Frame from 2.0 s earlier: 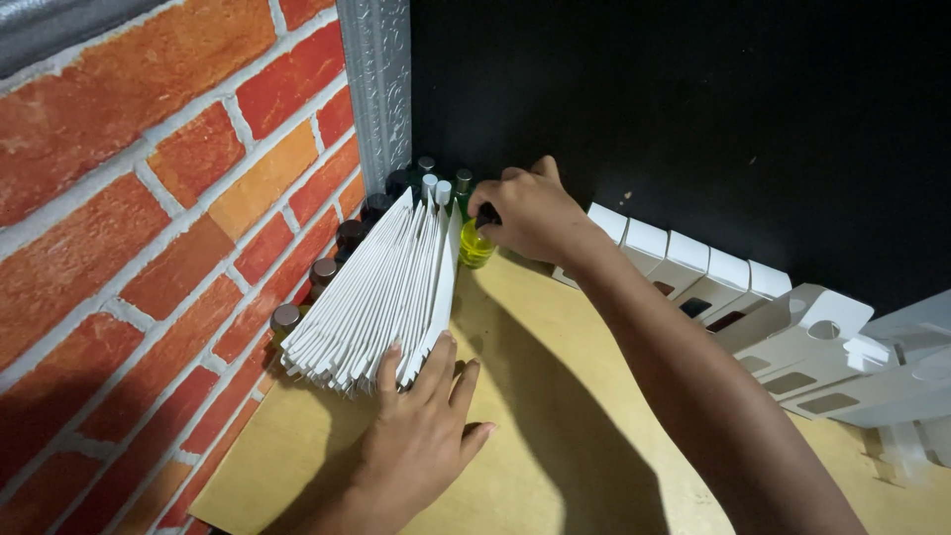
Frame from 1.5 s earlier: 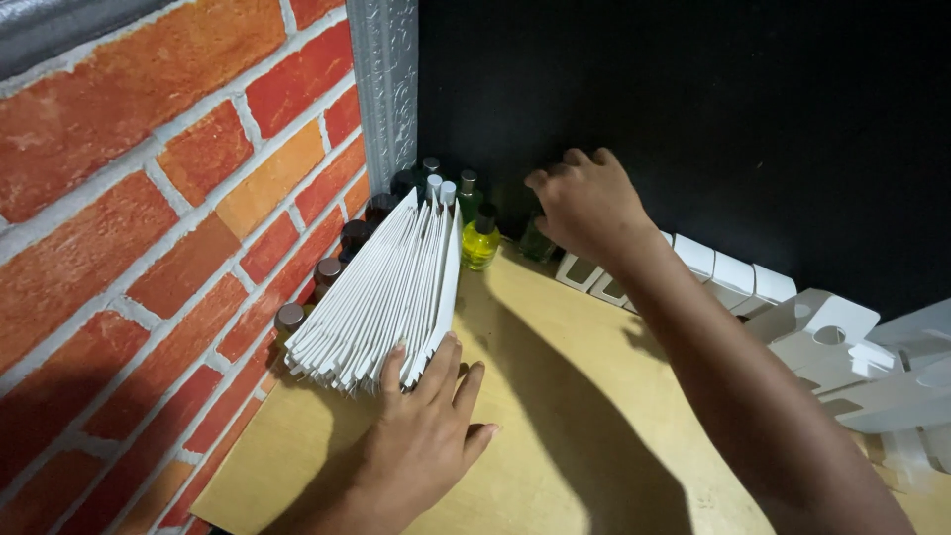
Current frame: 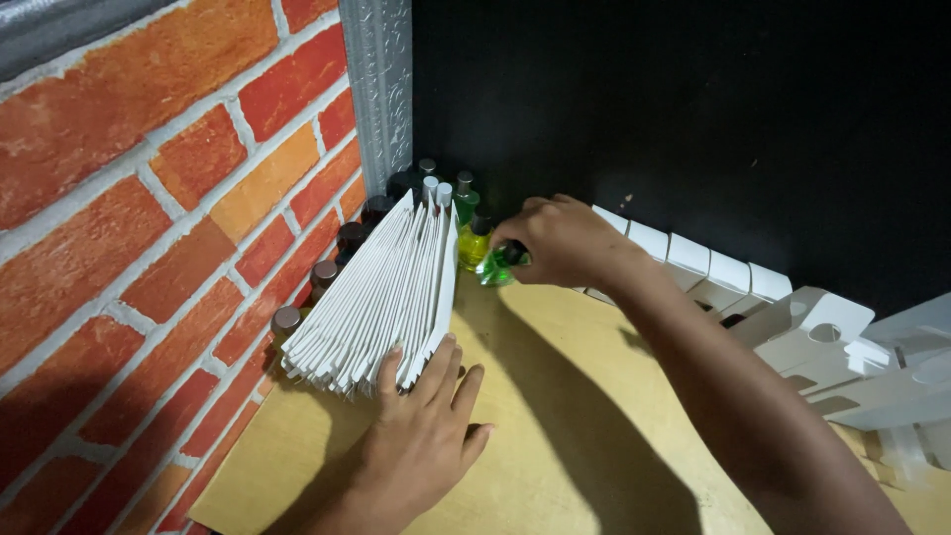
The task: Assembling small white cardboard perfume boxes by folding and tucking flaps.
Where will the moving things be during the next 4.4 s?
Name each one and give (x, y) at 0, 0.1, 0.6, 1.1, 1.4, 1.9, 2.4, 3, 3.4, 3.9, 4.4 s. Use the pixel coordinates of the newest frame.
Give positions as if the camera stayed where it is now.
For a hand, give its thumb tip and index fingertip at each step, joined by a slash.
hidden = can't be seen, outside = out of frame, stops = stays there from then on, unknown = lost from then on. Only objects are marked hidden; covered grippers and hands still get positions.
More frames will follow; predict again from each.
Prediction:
green square perfume bottle: (498, 265) (485, 264) (482, 267) (478, 265) (509, 262) (514, 231) (508, 230) (512, 223) stops
stack of flat white box blanks: (383, 305) (384, 305) (385, 305) (384, 306) (385, 305) (385, 305) (393, 308) (410, 308) stops
left hand: (491, 426)/(473, 367) (491, 426)/(473, 367) (491, 426)/(474, 366) (492, 425)/(474, 365) (492, 427)/(474, 367) (490, 427)/(472, 368) (506, 441)/(499, 392) (525, 471)/(497, 480) (515, 465)/(496, 473) stops
right hand: (515, 273)/(493, 247) (505, 274)/(485, 246) (489, 281)/(479, 227) (483, 276)/(486, 223) (521, 267)/(508, 226) (520, 238)/(524, 195) (508, 217)/(514, 174) (481, 290)/(464, 289) (476, 298)/(469, 300) (487, 277)/(510, 284) (478, 278)/(502, 301)

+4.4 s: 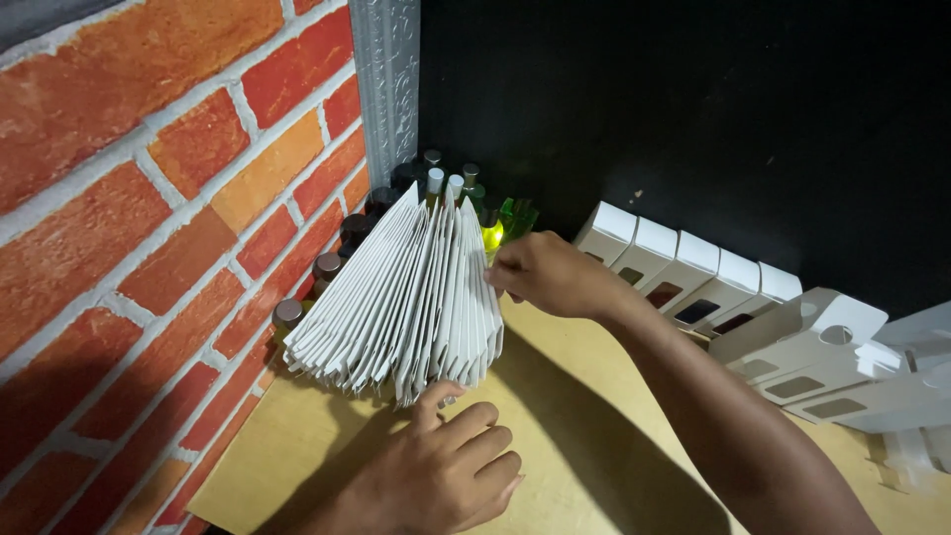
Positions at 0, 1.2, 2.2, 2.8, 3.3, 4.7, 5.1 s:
white cardboard perfume box: (487, 305) (702, 375) (939, 394) (906, 408) outside (949, 383) (940, 393)
left hand: (514, 464)/(493, 472) (579, 485)/(593, 453) (950, 493)/outside outside/(935, 382) outside outside (944, 491)/outside
right hand: (482, 272)/(506, 296) (754, 323)/(731, 356) outside (931, 439)/outside (893, 444)/outside (929, 442)/outside (922, 461)/outside

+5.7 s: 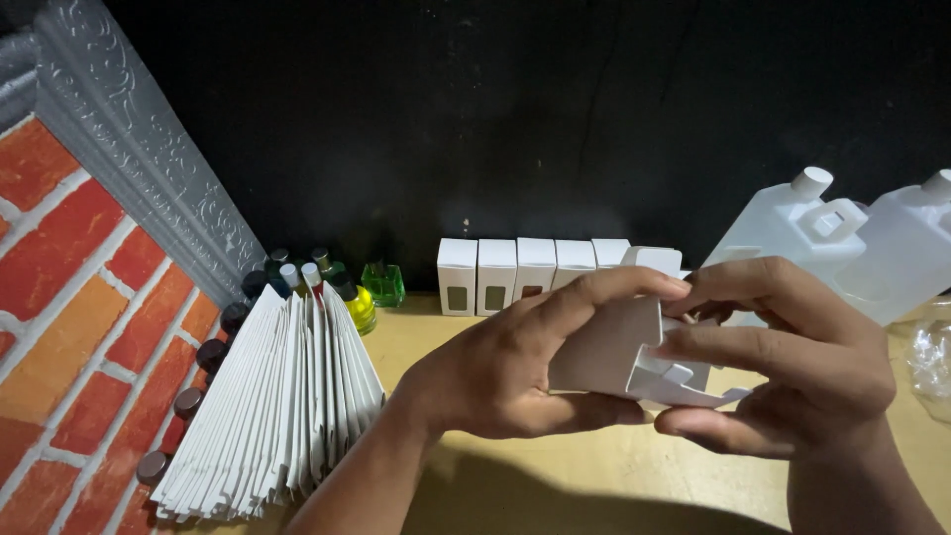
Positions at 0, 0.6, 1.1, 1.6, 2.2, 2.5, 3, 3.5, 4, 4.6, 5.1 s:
white cardboard perfume box: (632, 357) (553, 410) (580, 439) (592, 464) (574, 487) (572, 486) (575, 497) (569, 483) (562, 477) (559, 456) (562, 463)
left hand: (638, 419)/(668, 289) (561, 439)/(529, 366) (566, 488)/(546, 420) (576, 499)/(568, 459) (552, 474)/(551, 451) (546, 464)/(551, 480) (560, 485)/(558, 495) (551, 481)/(556, 465) (525, 436)/(585, 425) (517, 489)/(572, 406) (545, 493)/(605, 417)
right hand: (667, 428)/(669, 337) (568, 432)/(552, 386) (574, 476)/(589, 432) (580, 512)/(601, 462) (604, 527)/(586, 462) (649, 526)/(596, 467) (651, 525)/(593, 486) (634, 522)/(584, 480) (589, 513)/(565, 434) (571, 501)/(576, 406) (565, 506)/(565, 411)

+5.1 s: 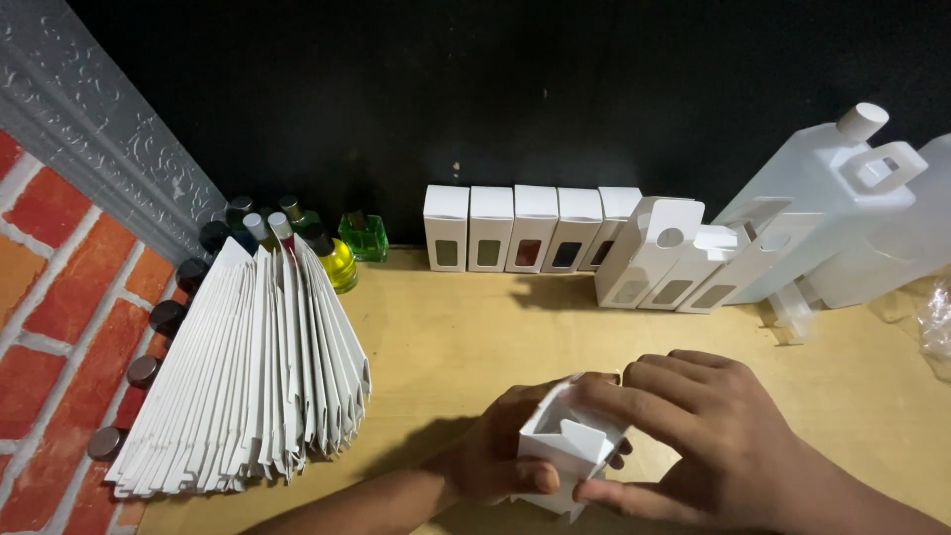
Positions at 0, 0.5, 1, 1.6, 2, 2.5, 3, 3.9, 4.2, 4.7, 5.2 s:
white cardboard perfume box: (569, 447) (586, 429) (572, 427) (580, 456) (565, 455) (572, 441) (570, 457) (586, 484) stops
left hand: (552, 483)/(615, 392) (562, 462)/(568, 385) (582, 466)/(552, 369) (566, 508)/(577, 400) (556, 522)/(528, 406) (559, 488)/(561, 461) (544, 520)/(558, 487) outside/(568, 522) (563, 524)/(571, 516) (579, 526)/(580, 515) outside/(562, 516)
right hand: (573, 496)/(575, 391) (580, 461)/(639, 405) (597, 462)/(641, 422) (629, 502)/(636, 484) (643, 519)/(632, 503) (623, 493)/(631, 467) (616, 504)/(603, 462) (655, 524)/(604, 454) (627, 494)/(588, 433) (639, 483)/(581, 451) (639, 524)/(570, 475)

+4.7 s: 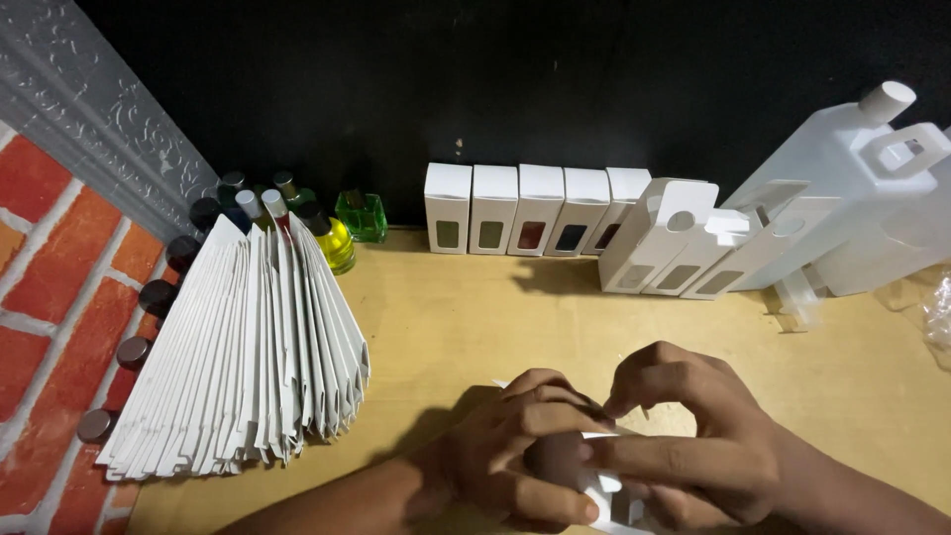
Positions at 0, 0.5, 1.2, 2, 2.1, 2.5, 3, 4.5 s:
white cardboard perfume box: (597, 479) (596, 479) (594, 470) (596, 447) (592, 443) (591, 428) (594, 430) (578, 438)
left hand: (584, 520)/(587, 510) outside/(568, 512) (569, 521)/(579, 506) (578, 491)/(579, 447) (573, 497)/(580, 445) (581, 481)/(576, 441) (591, 462)/(581, 447) (560, 450)/(578, 415)
right hand: (651, 481)/(589, 445) (651, 524)/(578, 470) (636, 502)/(634, 489) (649, 504)/(612, 461) (656, 509)/(614, 453) (622, 456)/(627, 423) (620, 422)/(616, 407) (622, 457)/(604, 425)

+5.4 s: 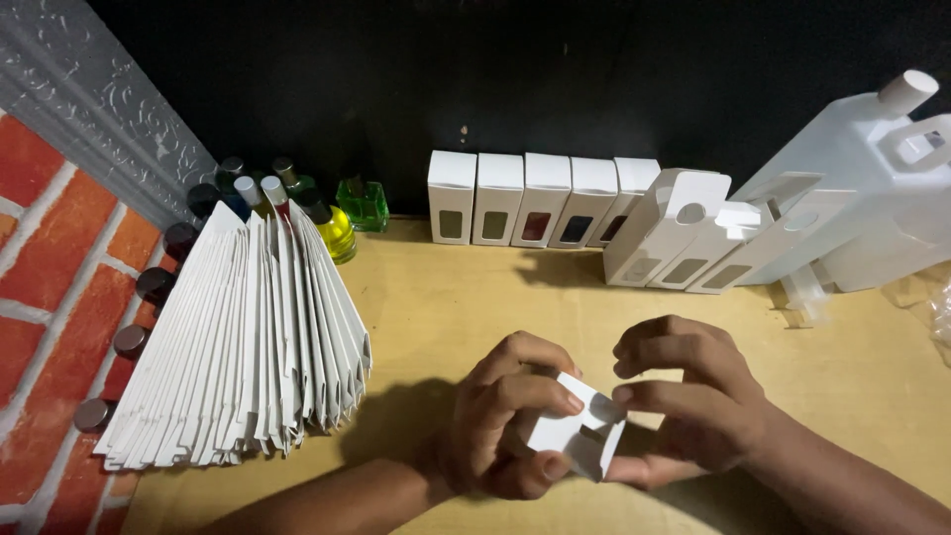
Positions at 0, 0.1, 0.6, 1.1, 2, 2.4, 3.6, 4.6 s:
left hand: (560, 456)/(572, 403) (562, 464)/(574, 410) (563, 468)/(577, 423) (566, 474)/(582, 436) (584, 506)/(577, 432) (586, 488)/(577, 408) (604, 504)/(581, 414) (602, 500)/(583, 413)
right hand: (605, 473)/(616, 398) (608, 473)/(606, 407) (608, 447)/(602, 439) (623, 471)/(599, 459) (626, 459)/(615, 438) (599, 471)/(609, 431) (617, 484)/(611, 432) (616, 479)/(621, 438)

